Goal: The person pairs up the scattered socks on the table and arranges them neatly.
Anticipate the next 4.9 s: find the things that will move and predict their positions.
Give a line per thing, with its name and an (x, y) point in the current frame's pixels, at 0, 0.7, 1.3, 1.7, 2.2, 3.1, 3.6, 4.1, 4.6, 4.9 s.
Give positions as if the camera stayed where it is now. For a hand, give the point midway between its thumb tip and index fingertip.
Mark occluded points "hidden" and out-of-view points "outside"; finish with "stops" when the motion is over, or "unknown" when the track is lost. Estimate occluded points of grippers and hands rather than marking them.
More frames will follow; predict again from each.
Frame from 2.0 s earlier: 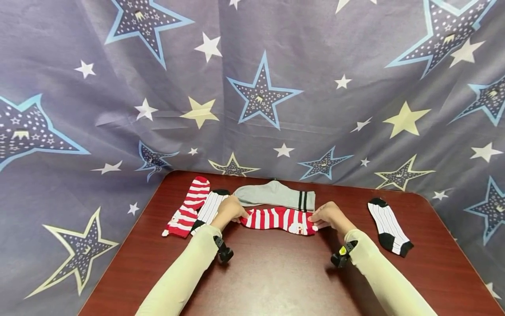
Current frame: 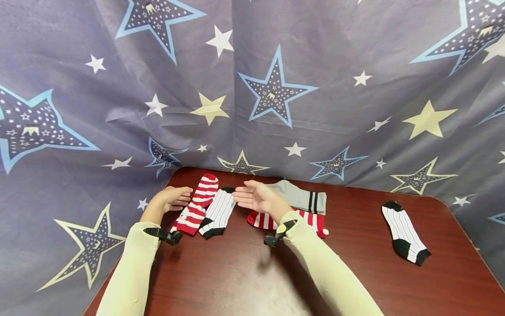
red and white striped sock: (197, 205) (197, 205) (197, 205) (197, 205) (195, 205) (209, 191) (229, 184) (256, 182) (270, 188) (274, 191)
left hand: (186, 192) (183, 194) (185, 195) (184, 195) (186, 192) (201, 174) (217, 166) (240, 165) (260, 174) (265, 177)
right hand: (234, 186) (212, 195) (209, 197) (208, 197) (207, 197) (215, 179) (232, 170) (255, 169) (268, 176) (273, 181)

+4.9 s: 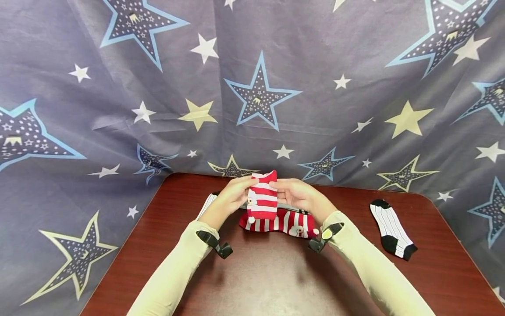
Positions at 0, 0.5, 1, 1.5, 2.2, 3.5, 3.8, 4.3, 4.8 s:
red and white striped sock: (263, 193) (268, 196) (269, 197) (273, 198) (272, 197) (273, 198) (271, 194) stops
right hand: (262, 183) (264, 190) (266, 196) (268, 198) (269, 204) (276, 207) (279, 205) (285, 201) (291, 200)

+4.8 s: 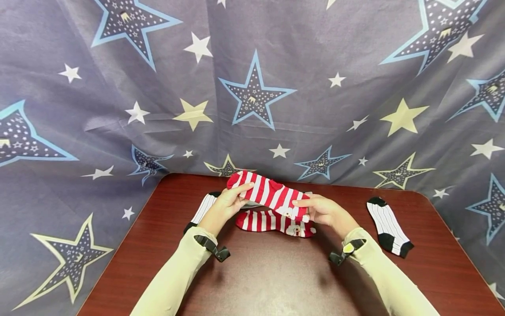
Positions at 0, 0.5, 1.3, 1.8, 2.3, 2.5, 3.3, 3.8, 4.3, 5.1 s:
red and white striped sock: (270, 193) (276, 197) (280, 198) (281, 199) (280, 202) (279, 204) (278, 212) stops
left hand: (245, 183) (244, 187) (244, 191) (243, 191) (244, 195) (244, 197) (241, 204) (241, 207) (243, 207) (244, 202)
right hand: (287, 200) (295, 201) (302, 197) (304, 198) (303, 202) (303, 204) (301, 210) (300, 212) (299, 211) (297, 209)

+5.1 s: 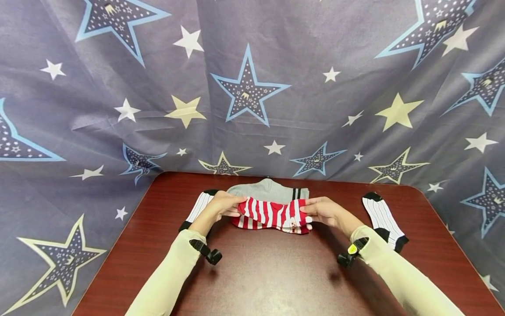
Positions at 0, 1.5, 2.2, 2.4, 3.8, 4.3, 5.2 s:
left hand: (239, 200) (236, 207) (234, 209) stops
right hand: (292, 206) (295, 213) stops

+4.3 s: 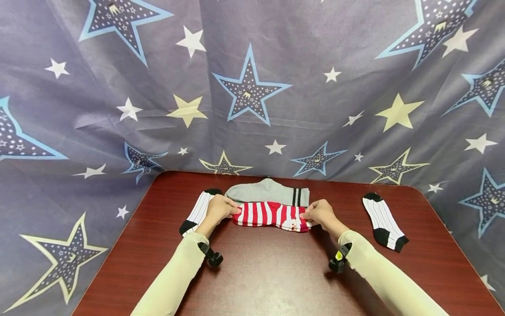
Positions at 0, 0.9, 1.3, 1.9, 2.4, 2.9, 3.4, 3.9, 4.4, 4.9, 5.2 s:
left hand: (233, 209) (234, 210) (233, 208) (215, 192) (196, 192) (185, 199) (184, 203) (183, 207) (184, 208) stops
right hand: (297, 215) (296, 215) (298, 215) (289, 193) (257, 186) (235, 190) (222, 198) (217, 204) (214, 207) stops

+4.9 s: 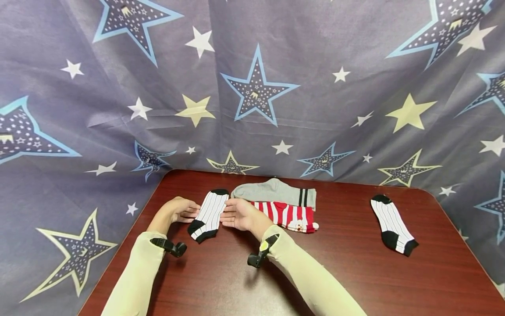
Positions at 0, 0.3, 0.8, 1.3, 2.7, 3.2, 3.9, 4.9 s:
white pinstriped ankle sock: (210, 213) (209, 213) (210, 214) (212, 214) (231, 198) (248, 193) (267, 197) (265, 199)
left hand: (193, 207) (194, 208) (196, 209) (199, 209) (216, 192) (236, 185) (257, 188) (254, 188)
right hand: (218, 206) (218, 206) (216, 207) (215, 208) (234, 191) (247, 185) (263, 189) (266, 207)

